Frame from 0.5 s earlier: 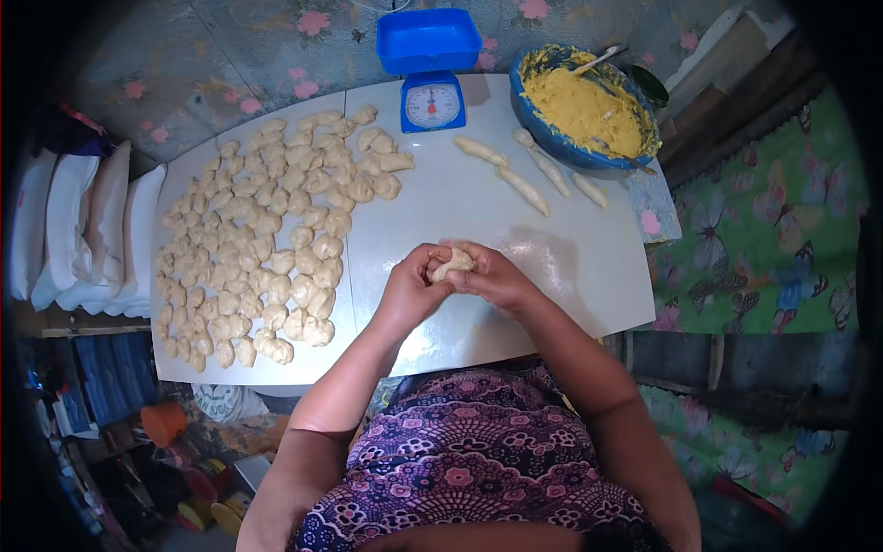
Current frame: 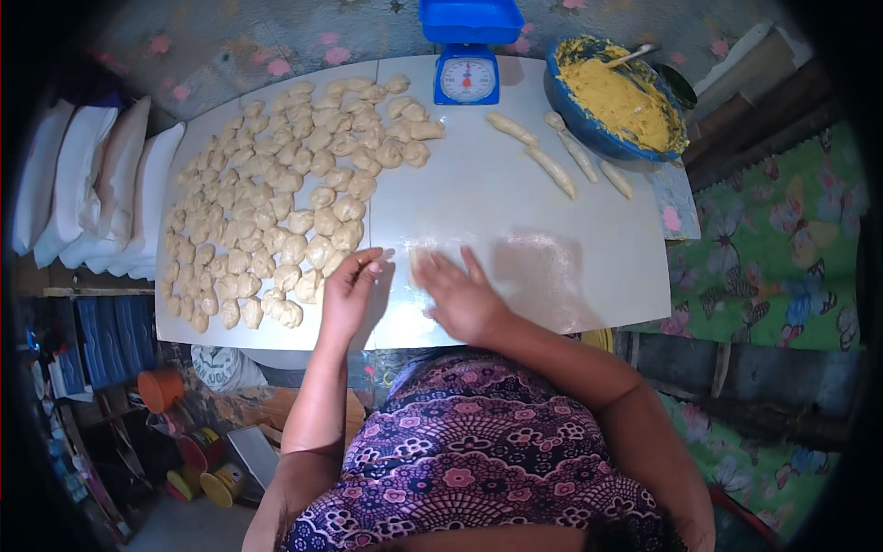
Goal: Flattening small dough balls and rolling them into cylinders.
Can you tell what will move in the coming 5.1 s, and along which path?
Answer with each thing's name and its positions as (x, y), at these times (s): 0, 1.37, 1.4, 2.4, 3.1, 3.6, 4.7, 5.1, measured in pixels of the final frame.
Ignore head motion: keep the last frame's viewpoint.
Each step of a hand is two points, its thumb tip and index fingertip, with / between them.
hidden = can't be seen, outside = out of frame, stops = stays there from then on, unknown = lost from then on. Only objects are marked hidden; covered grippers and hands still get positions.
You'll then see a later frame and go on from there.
pale dough piece: (421, 268) (417, 290) (415, 292) (421, 282) stops
left hand: (379, 268)/(382, 253) (450, 358)/(429, 300) (445, 351)/(420, 293) (435, 283)/(408, 241) (429, 290)/(400, 243) (423, 330)/(401, 280) (438, 329)/(406, 280) (432, 305)/(396, 261)
right hand: (434, 299)/(422, 259) (384, 229)/(391, 191) (390, 245)/(394, 202) (420, 279)/(422, 235) (431, 280)/(432, 236) (434, 318)/(430, 273) (435, 339)/(432, 289) (440, 309)/(442, 266)

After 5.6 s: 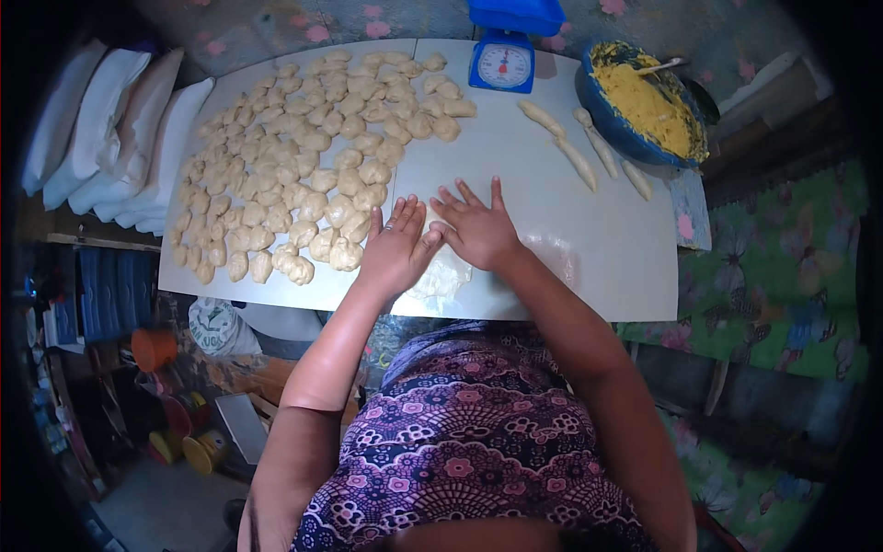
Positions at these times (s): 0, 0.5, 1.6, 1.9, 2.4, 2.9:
pale dough ball: (345, 254) (345, 254) (345, 254) (345, 254) (339, 248) (396, 231)
left hand: (442, 243)/(419, 204) (439, 281)/(420, 228) (433, 268)/(419, 225) (427, 268)/(408, 228) (339, 252)/(335, 242) (391, 251)/(369, 199)
right hand: (434, 236)/(434, 199) (441, 274)/(436, 228) (430, 268)/(437, 217) (436, 261)/(448, 216) (459, 246)/(455, 224) (402, 258)/(390, 228)

